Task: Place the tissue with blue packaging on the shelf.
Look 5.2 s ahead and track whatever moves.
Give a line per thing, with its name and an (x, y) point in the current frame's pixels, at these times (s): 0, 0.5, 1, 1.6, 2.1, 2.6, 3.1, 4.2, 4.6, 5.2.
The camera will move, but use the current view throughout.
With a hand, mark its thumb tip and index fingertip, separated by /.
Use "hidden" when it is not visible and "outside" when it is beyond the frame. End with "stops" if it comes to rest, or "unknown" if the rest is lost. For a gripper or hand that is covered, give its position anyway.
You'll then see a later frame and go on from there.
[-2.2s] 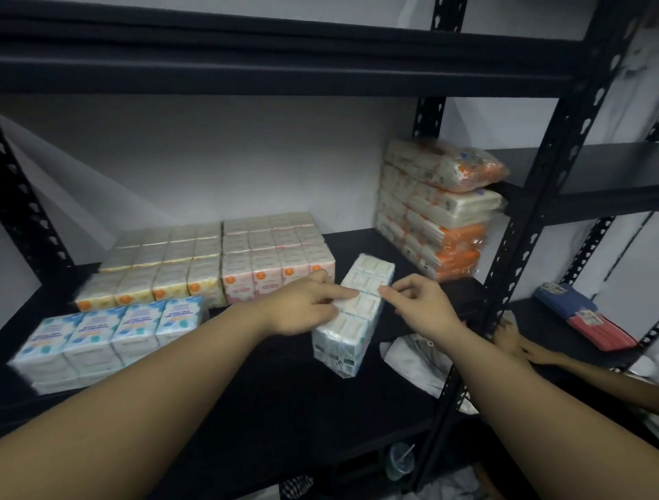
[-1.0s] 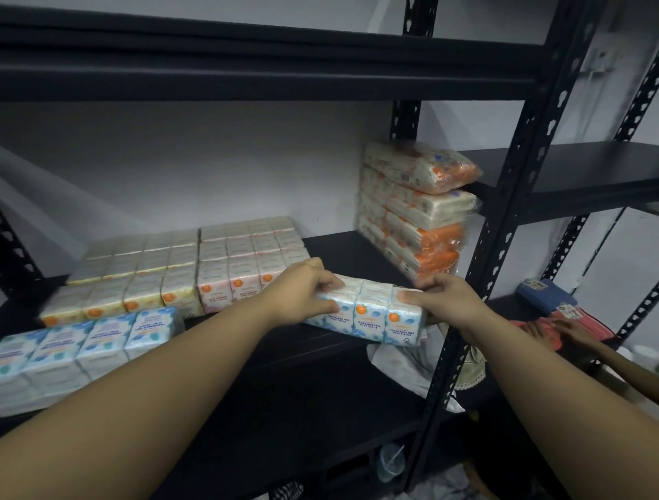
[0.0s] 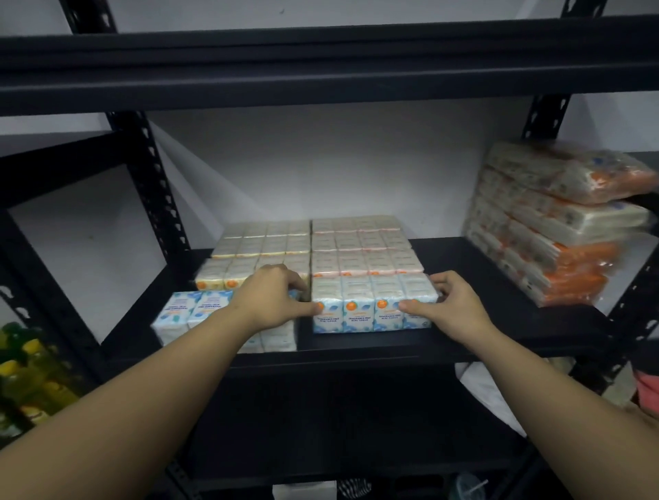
blue tissue multipack: (218, 319) (218, 319) (232, 322) (233, 324) (236, 363) (246, 347) (235, 311) (227, 340) (237, 346) (266, 351)
left hand: (324, 308)/(306, 292) (322, 300)/(308, 290) (307, 302)/(295, 283) (242, 326)/(242, 289) (228, 321)/(219, 290) (205, 316)/(182, 299) (177, 305)/(161, 296) (177, 336)/(180, 332) (201, 337)/(212, 307) (232, 331)/(252, 299)
right hand: (399, 308)/(424, 284) (403, 315)/(421, 284) (390, 308)/(420, 268) (286, 319)/(293, 288) (223, 334)/(243, 290) (216, 341)/(247, 302) (233, 343)/(243, 291) (196, 318)/(223, 296) (213, 327)/(251, 289) (249, 328)/(266, 321)

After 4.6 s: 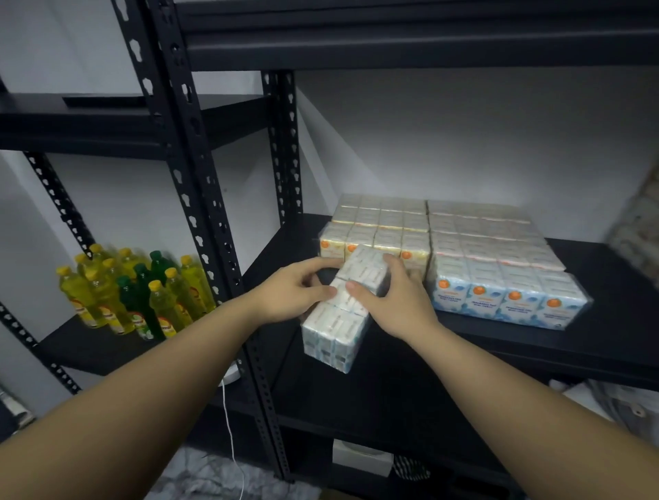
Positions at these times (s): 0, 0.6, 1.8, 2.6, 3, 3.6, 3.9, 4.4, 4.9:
blue tissue multipack: (348, 307) (374, 316) (359, 276) (370, 272) (370, 270) (374, 268) (372, 269) (371, 270) (378, 273)
left hand: (334, 290)/(345, 265) (362, 290)/(379, 265) (358, 293)/(356, 242) (391, 283)/(388, 239) (401, 289)/(390, 232) (405, 283)/(392, 229) (415, 294)/(405, 238) (388, 280)/(372, 221) (374, 277)/(360, 226)
right hand: (347, 284)/(377, 256) (378, 291)/(392, 289) (391, 288)/(431, 230) (436, 295)/(444, 246) (432, 302)/(452, 234) (430, 293)/(444, 233) (436, 302)/(442, 243) (444, 294)/(461, 238) (448, 293)/(472, 242)

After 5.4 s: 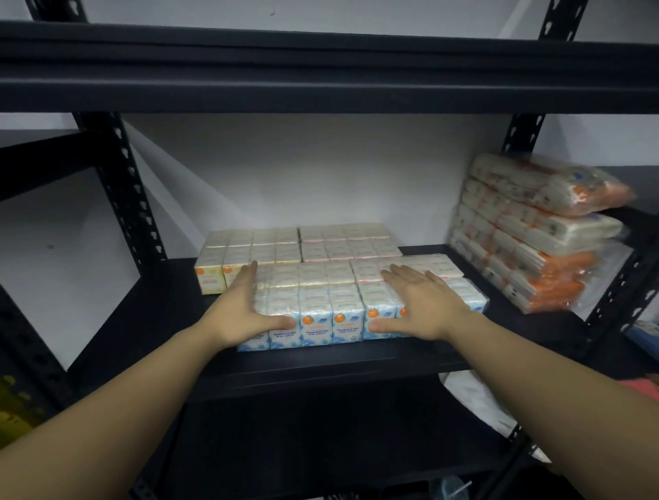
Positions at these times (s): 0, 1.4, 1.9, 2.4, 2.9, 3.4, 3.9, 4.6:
yellow tissue multipack: (250, 255) (276, 255) (299, 255) stops
yellow tissue multipack: (253, 236) (274, 235) (300, 235) (302, 233) (297, 235) stops
pink tissue multipack: (350, 248) (369, 250) (391, 250) stops
pink tissue multipack: (345, 231) (359, 230) (381, 230) stops
left hand: (297, 322)/(257, 259) (262, 226)/(240, 222) (288, 229)/(264, 225) (300, 249)/(279, 240) (283, 286)/(256, 267) (284, 286)/(269, 262) (317, 334)/(311, 273) (328, 323)/(320, 275)
right hand: (370, 323)/(383, 268) (312, 298)/(321, 265) (312, 301)/(322, 273) (312, 300)/(322, 272) (317, 299)/(330, 271) (318, 300)/(330, 273) (362, 319)/(371, 265) (384, 327)/(388, 267)

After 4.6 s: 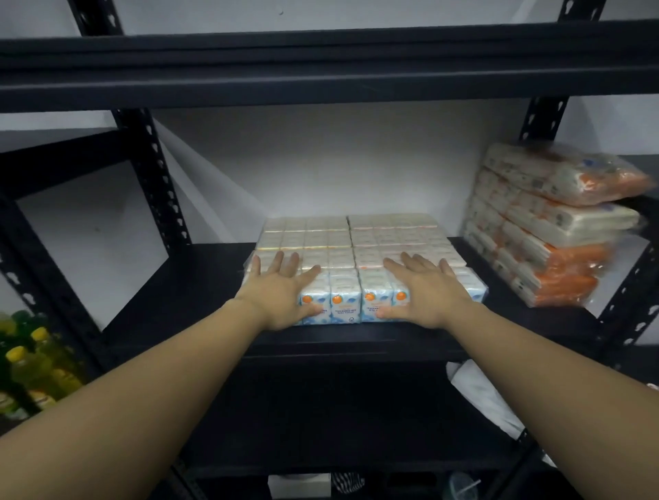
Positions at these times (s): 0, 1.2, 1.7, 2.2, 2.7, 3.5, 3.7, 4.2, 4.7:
orange and white wipes pack: hidden outside outside outside outside outside (172, 443) (176, 319) (185, 322)
left hand: (323, 303)/(319, 259) outside outside outside outside outside/(164, 483) (184, 497)/(146, 419) (182, 350)/(158, 307) (199, 321)/(222, 296)
right hand: (376, 310)/(386, 254) outside outside outside outside (300, 465)/(306, 413) (277, 420)/(282, 374) (261, 318)/(282, 282) (270, 316)/(286, 280)

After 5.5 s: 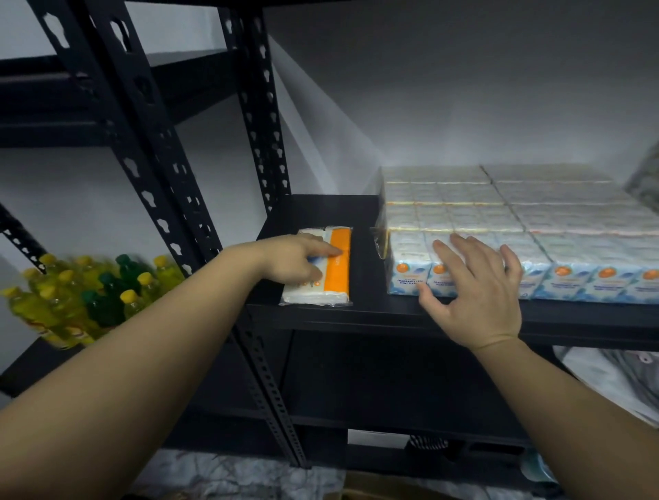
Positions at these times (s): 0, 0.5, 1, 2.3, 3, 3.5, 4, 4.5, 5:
orange and white wipes pack: (320, 266) (328, 266) (317, 255) (334, 203) stops
left hand: (320, 273)/(341, 248) (337, 267)/(322, 247) (340, 272)/(327, 245) (360, 213)/(344, 202) (359, 253)/(341, 224) (557, 406)/(514, 343) outside/(633, 488) outside outside
right hand: (425, 282)/(442, 244) (425, 282)/(442, 245) (426, 282)/(442, 245) (425, 283)/(442, 246) (426, 284)/(439, 245) (618, 405)/(614, 349) outside outside outside

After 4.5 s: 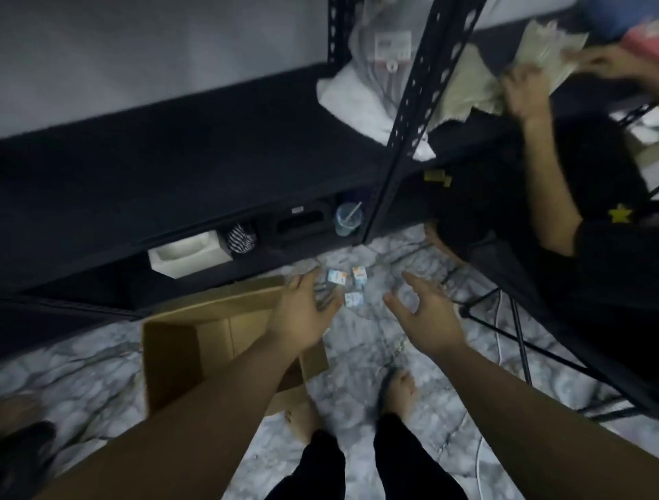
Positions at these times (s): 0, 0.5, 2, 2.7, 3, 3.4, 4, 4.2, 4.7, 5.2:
small blue pocket tissue pack: hidden (322, 322) (339, 312) (47, 304) outside hidden outside outside hidden hidden
small blue pocket tissue pack: (353, 299) (353, 299) (376, 282) (193, 238) outside outside outside outside hidden hidden
left hand: (338, 295)/(314, 269) (344, 333)/(324, 329) (346, 311)/(330, 307) (41, 301)/(20, 287) outside unknown
right hand: (386, 297)/(404, 273) (370, 323)/(379, 311) (370, 282)/(376, 281) (162, 245)/(177, 227) outside unknown

